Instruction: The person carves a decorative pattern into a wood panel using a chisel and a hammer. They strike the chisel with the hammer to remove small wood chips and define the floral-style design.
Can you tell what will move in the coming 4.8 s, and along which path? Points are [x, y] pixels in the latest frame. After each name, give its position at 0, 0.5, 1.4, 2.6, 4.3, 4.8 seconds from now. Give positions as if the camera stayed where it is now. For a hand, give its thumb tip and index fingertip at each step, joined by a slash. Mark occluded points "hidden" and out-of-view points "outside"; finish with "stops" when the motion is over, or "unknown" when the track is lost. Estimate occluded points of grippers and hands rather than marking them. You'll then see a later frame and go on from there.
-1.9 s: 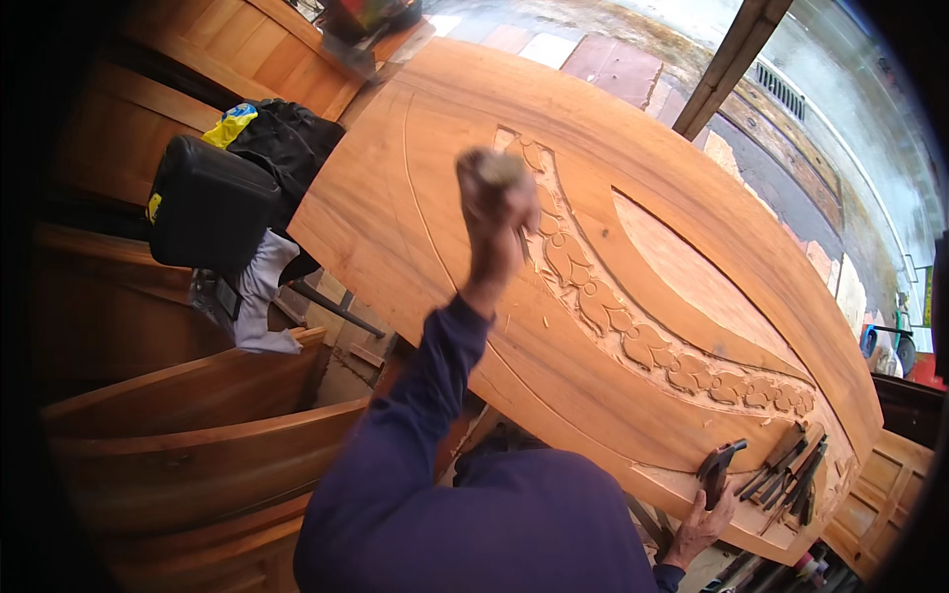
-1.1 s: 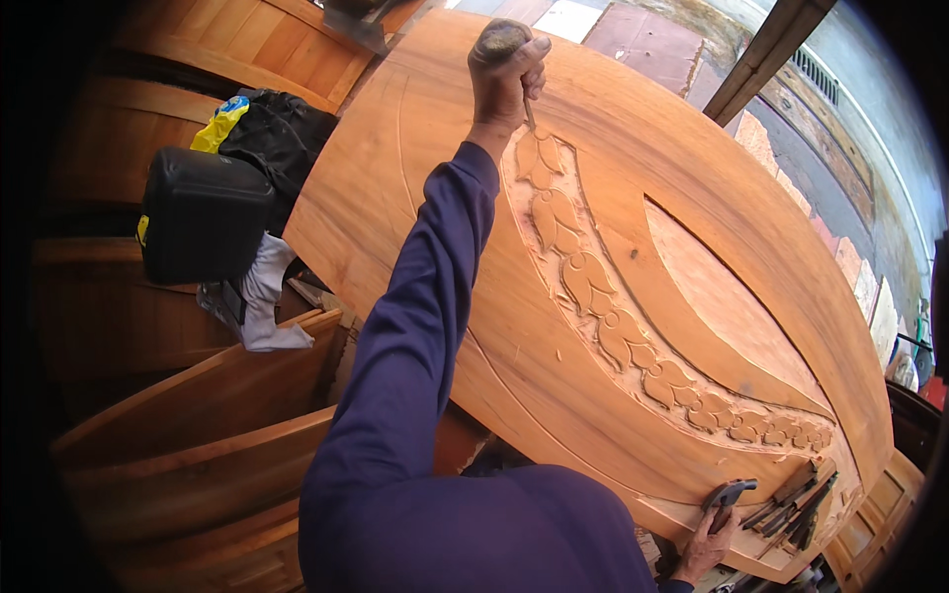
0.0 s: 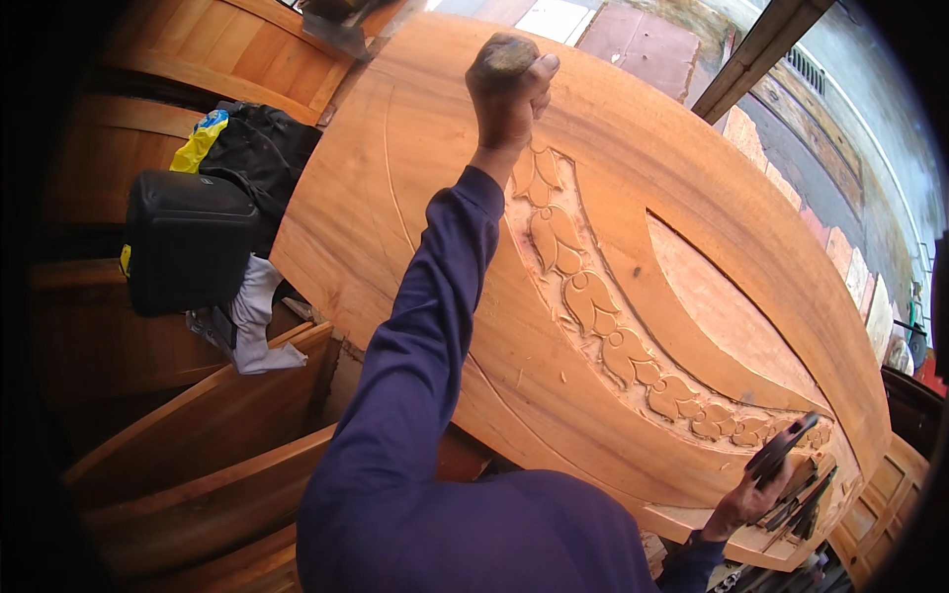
dark metal claw hammer: [774, 454] [886, 124] [730, 64] [709, 126] [787, 117] [624, 21]
narrow chisel with wooden handle: [512, 82] [537, 68] [532, 89] [548, 90] [504, 93] [528, 89]
left hand: [553, 58]/[534, 64] [568, 49]/[558, 57] [588, 72]/[574, 60] [607, 85]/[590, 83] [506, 35]/[497, 57] [561, 47]/[551, 65]
right hand: [762, 463]/[783, 447] [805, 73]/[793, 12] [716, 86]/[742, 2] [713, 166]/[721, 94] [744, 150]/[784, 82] [622, 34]/[577, 1]

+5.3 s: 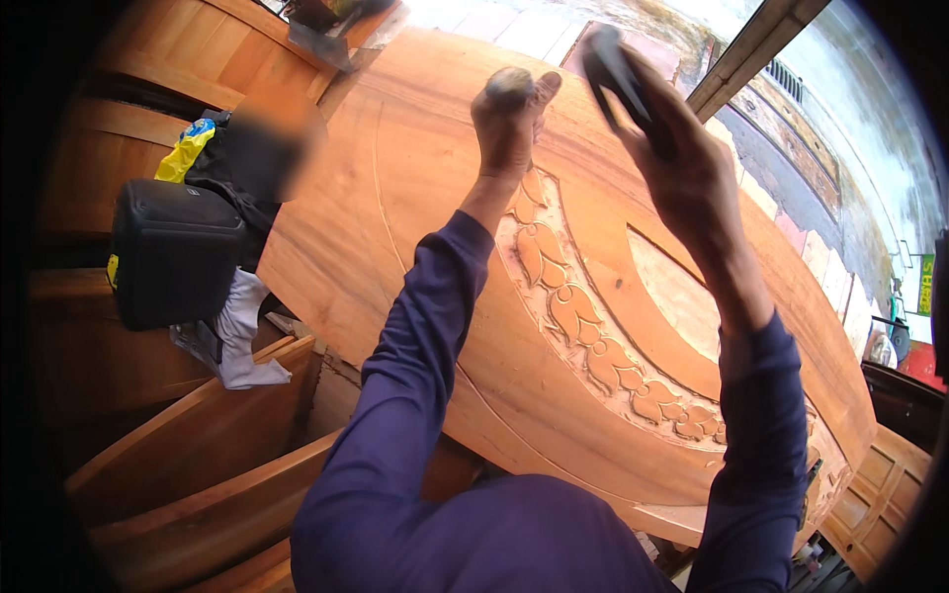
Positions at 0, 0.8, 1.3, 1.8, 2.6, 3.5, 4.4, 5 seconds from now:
dark metal claw hammer: [623, 89] [863, 155] [790, 32] [654, 183] [711, 217] [587, 100] [753, 396] [750, 392]
narrow chisel with wooden handle: [515, 111] [505, 111] [513, 113] [449, 130] [510, 109] [496, 108] [380, 295] [379, 284]
left hand: [545, 86]/[533, 102] [536, 69]/[511, 97] [552, 85]/[523, 108] [448, 78]/[447, 111] [558, 72]/[548, 83] [517, 64]/[510, 87] [414, 267]/[375, 236] [419, 249]/[380, 224]
right hand: [629, 132]/[627, 61] [787, 171]/[830, 122] [651, 88]/[621, 34] [655, 214]/[660, 148] [702, 248]/[728, 187] [616, 139]/[602, 82] [722, 386]/[733, 376] [721, 369]/[741, 350]

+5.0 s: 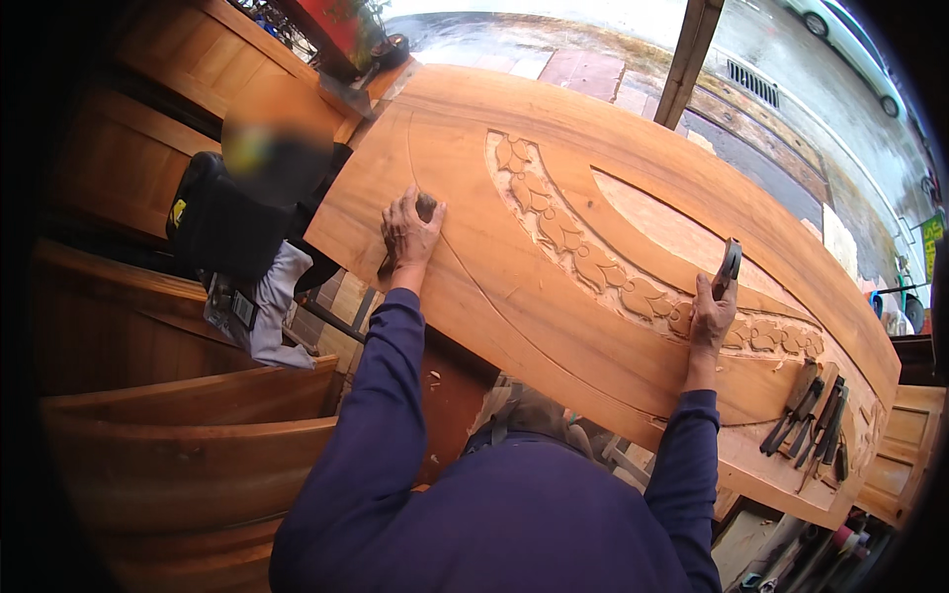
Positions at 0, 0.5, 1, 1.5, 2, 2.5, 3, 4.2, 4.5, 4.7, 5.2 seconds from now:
dark metal claw hammer: [727, 270] [725, 269] [724, 263] [727, 277] [704, 386] [687, 363] [687, 363] [682, 367] [699, 264] [688, 197] [663, 189]
narrow chisel with wooden handle: [411, 227] [410, 228] [412, 231] [423, 222] [594, 227] [778, 385] [784, 408] stops
wide chisel with pale mushroomed wooden handle: [790, 405] [790, 405] [790, 405] [790, 405] [790, 405] [790, 405] [694, 295] [463, 117] [475, 109] [466, 112] [459, 116]
left hand: [442, 207]/[414, 187] [440, 205]/[415, 194] [441, 207]/[418, 197] [441, 203]/[424, 195] [600, 223]/[601, 202] [784, 381]/[782, 346] [719, 285]/[720, 258] [454, 92]/[452, 103] [475, 86]/[470, 96] [465, 88]/[463, 99] [445, 92]/[448, 106]
right hand: [703, 277]/[718, 261] [704, 276]/[718, 260] [706, 279]/[721, 265] [702, 296]/[725, 273] [689, 400]/[709, 381] [777, 417]/[779, 419] [696, 379]/[714, 364] [690, 409]/[706, 397] [696, 324]/[726, 304] [683, 271]/[728, 240] [663, 270]/[713, 231]

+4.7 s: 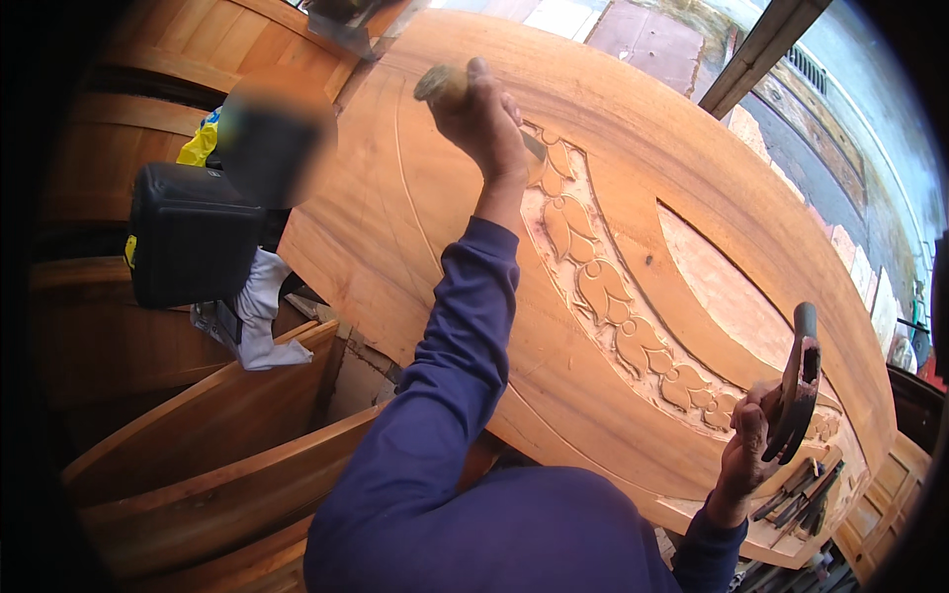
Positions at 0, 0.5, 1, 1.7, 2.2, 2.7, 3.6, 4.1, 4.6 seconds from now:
dark metal claw hammer: [795, 388] [772, 373] [777, 371] outside [499, 32] [695, 327] [656, 163] [597, 45] [601, 50]
wide chisel with pale mushroomed wooden handle: [479, 113] [467, 119] [464, 115] [483, 117] [513, 101] [464, 130] [512, 109] [511, 96] [498, 128]
left hand: [478, 63]/[475, 79] [445, 71]/[451, 91] [443, 68]/[446, 87] [472, 78]/[457, 84] [527, 66]/[512, 66] [472, 81]/[468, 100] [535, 75]/[527, 80] [538, 68]/[533, 78] [531, 93]/[521, 108]
right hand: [741, 407]/[799, 364] [721, 403]/[789, 354] [725, 399]/[793, 350] [500, 59]/[470, 12] [582, 63]/[522, 13] [668, 342]/[684, 314] outside [632, 91]/[596, 22] unknown

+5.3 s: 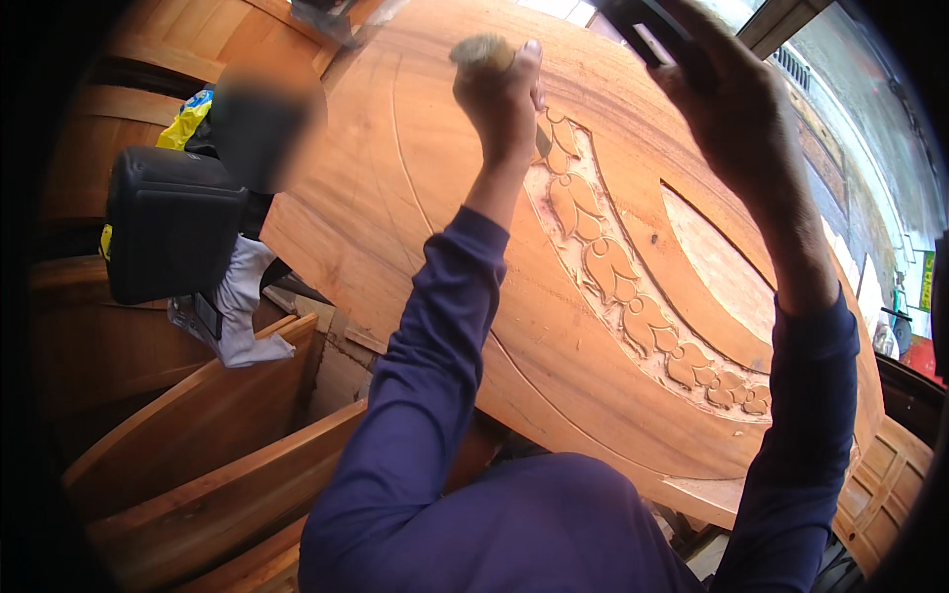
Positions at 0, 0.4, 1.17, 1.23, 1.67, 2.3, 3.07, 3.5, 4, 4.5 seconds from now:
dark metal claw hammer: [652, 33] [635, 38] [605, 48] [637, 50] [693, 40] [506, 70] [734, 394] [701, 404] [742, 368] [690, 284]
wide chisel with pale mushroomed wooden handle: [507, 89] [501, 97] [526, 73] [525, 82] [500, 95] [518, 114] [606, 207] [623, 228] [622, 221] [624, 216]
left hand: [535, 46]/[523, 68] [537, 61]/[521, 80] [546, 37]/[540, 37] [549, 45]/[536, 56] [542, 66]/[523, 78] [560, 84]/[546, 87] [653, 231]/[641, 183] [661, 279]/[660, 257] [662, 265]/[654, 235] [662, 265]/[650, 236]

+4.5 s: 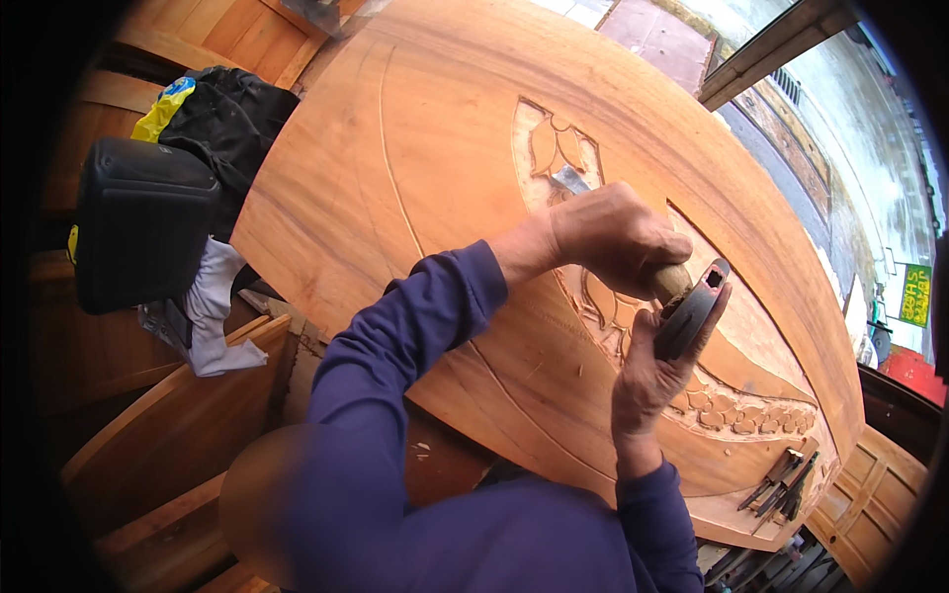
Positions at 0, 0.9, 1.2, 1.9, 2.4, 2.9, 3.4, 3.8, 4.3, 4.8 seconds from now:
dark metal claw hammer: [692, 311] [716, 323] [745, 360] [737, 355] [729, 327] [727, 293] [774, 323] [740, 242] [776, 203] [758, 278]
wide chisel with pale mushroomed wooden handle: [629, 237] [625, 231] [628, 242] [628, 238] [630, 227] [635, 216] [632, 221] [643, 179] [649, 153] [650, 221]
left hand: [665, 290]/[655, 261] [669, 281]/[658, 249] [666, 297]/[661, 266] [666, 290]/[658, 259] [668, 271]/[661, 246] [682, 256]/[669, 230] [680, 262]/[667, 234] [701, 213]/[680, 180] [704, 168]/[683, 132] [718, 239]/[689, 227]
right hand: [650, 322]/[731, 300] [663, 324]/[712, 307] [688, 345]/[710, 336] [679, 320]/[718, 300] [678, 321]/[741, 290] [694, 293]/[739, 266] [725, 301]/[763, 286] [725, 259]/[771, 223] [747, 206]/[799, 150] [718, 289]/[761, 254]

